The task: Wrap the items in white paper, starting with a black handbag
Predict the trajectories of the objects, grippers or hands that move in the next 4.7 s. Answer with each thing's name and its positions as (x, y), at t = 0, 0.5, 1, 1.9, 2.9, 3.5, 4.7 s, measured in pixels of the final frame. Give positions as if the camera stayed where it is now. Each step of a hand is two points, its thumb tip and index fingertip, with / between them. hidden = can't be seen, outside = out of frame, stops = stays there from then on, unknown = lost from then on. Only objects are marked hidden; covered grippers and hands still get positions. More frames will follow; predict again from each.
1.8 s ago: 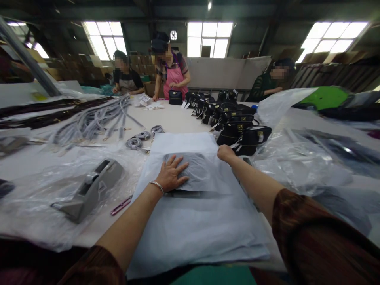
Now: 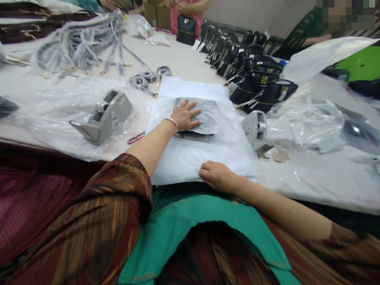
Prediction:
white paper sheet: (197, 139) (198, 140) (197, 139) (198, 133) (190, 125) (189, 122) (195, 121)
left hand: (200, 123)/(200, 110) (200, 123)/(201, 110) (200, 123)/(201, 109) (200, 123)/(200, 110) (192, 116)/(197, 114) (160, 116)/(168, 105) (195, 120)/(198, 110)
right hand: (203, 177)/(203, 179) (202, 178)/(202, 178) (198, 178)/(199, 178) (200, 150)/(199, 151) (201, 109)/(197, 112) (196, 108)/(195, 110) (205, 99)/(205, 94)

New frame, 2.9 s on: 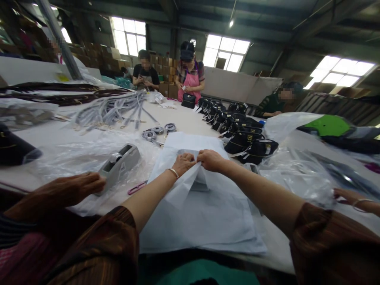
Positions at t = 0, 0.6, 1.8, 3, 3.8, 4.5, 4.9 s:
white paper sheet: (192, 176) (191, 172) (197, 172) (208, 173) (206, 171) (202, 171) (202, 171)
left hand: (194, 167)/(198, 165) (168, 173)/(174, 161) (197, 172)/(199, 162) (195, 170)/(197, 162) stops
right hand: (201, 163)/(198, 165) (197, 160)/(197, 161) (205, 154)/(205, 150) (246, 177)/(246, 169) (243, 172)/(241, 164) (216, 162)/(218, 164) (222, 161)/(224, 161)

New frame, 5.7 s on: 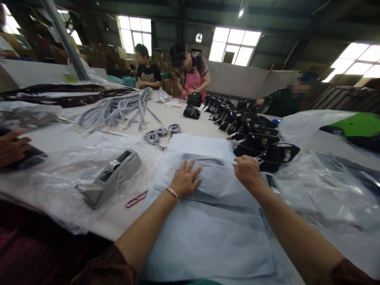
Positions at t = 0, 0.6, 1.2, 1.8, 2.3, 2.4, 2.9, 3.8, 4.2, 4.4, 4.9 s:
left hand: (199, 180)/(200, 167) (198, 180)/(196, 163) (201, 178)/(204, 166) (201, 178)/(204, 166) (201, 176)/(203, 164) (201, 176)/(203, 164) (201, 176)/(204, 164) (201, 178)/(203, 165) (201, 179)/(204, 164) (202, 180)/(208, 164) (202, 182)/(210, 167)

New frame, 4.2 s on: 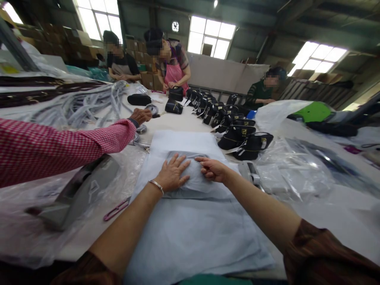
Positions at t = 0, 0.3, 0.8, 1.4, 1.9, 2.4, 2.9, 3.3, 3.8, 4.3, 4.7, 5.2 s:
left hand: (188, 177)/(190, 161) (190, 178)/(194, 160) (189, 180)/(196, 163) (189, 180)/(196, 164) (189, 180)/(195, 163) (178, 173)/(175, 158) (177, 171)/(175, 157) (178, 171)/(176, 156) (175, 172)/(174, 158) (179, 171)/(176, 157) stops
right hand: (201, 164)/(195, 159) (201, 164)/(195, 159) (202, 166)/(195, 158) (198, 152)/(200, 148) (195, 157)/(193, 151) (192, 173)/(190, 161) (273, 186)/(271, 192) (272, 197)/(272, 198) (270, 197)/(267, 197) (279, 214)/(281, 218) (263, 218)/(263, 224) (187, 171)/(181, 159)

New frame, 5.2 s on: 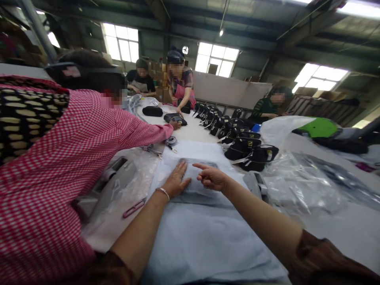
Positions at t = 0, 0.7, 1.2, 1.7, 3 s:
left hand: (190, 179)/(187, 164) (190, 180)/(193, 167) (191, 180)/(193, 167) (190, 180)/(192, 168) (183, 167)/(180, 159)
right hand: (199, 175)/(193, 165) (196, 173)/(191, 164) (191, 163)/(195, 156) (189, 161)/(193, 162) (215, 168)/(213, 161)

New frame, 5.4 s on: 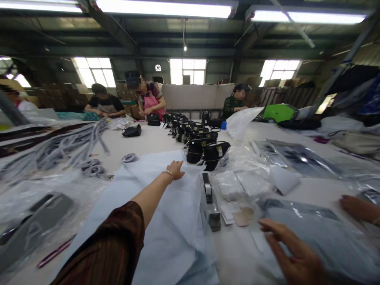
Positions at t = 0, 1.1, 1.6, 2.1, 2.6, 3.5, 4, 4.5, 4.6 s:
white paper sheet: (159, 214) (157, 193) (137, 233) (139, 231) (140, 226) (148, 210) stops
black handbag with white tag: (216, 155) (216, 155) (216, 155) (216, 155) (216, 155) (216, 155) (210, 158) (198, 145) (189, 144)
left hand: (184, 172)/(183, 161) (184, 167)/(185, 167) (133, 179)/(135, 178) (73, 250)/(81, 249) (57, 275)/(69, 275) unknown
right hand: (269, 237)/(262, 223) (200, 220)/(194, 222) (177, 238)/(167, 237) outside (116, 274)/(115, 251) (204, 155)/(199, 145) (218, 156)/(214, 147) (208, 145)/(207, 139) (197, 144)/(197, 137)

